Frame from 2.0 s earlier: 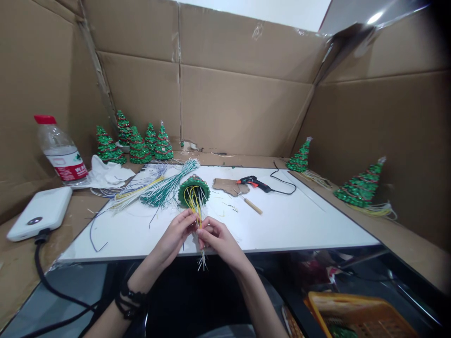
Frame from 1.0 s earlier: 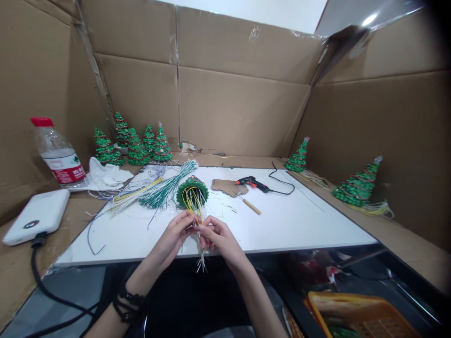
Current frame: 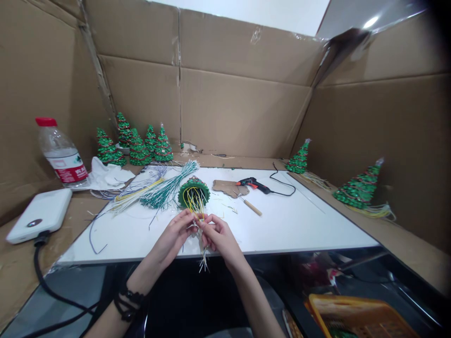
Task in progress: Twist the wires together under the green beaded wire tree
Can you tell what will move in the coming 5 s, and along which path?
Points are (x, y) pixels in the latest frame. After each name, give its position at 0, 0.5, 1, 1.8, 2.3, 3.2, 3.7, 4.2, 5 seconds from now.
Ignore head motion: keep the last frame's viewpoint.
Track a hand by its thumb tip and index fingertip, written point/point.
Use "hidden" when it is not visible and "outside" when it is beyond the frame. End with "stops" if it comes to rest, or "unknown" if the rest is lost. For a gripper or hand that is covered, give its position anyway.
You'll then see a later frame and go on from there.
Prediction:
right hand: (199, 221)/(204, 229) (198, 222)/(202, 229) (193, 232)/(199, 235) (193, 238)/(197, 244) (195, 236)/(198, 242) (192, 237)/(196, 242) stops

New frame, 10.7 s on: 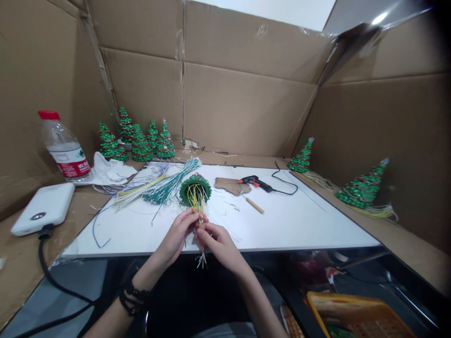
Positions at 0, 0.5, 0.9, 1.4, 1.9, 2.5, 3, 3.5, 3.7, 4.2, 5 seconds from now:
right hand: (198, 229)/(197, 241) (198, 229)/(197, 241) (198, 230)/(197, 241) (198, 230)/(197, 242) (198, 230)/(198, 242) (200, 227)/(206, 245) (201, 226)/(200, 239) (205, 219)/(202, 228) (207, 219)/(206, 222) (205, 212)/(206, 217) (204, 213)/(203, 217)

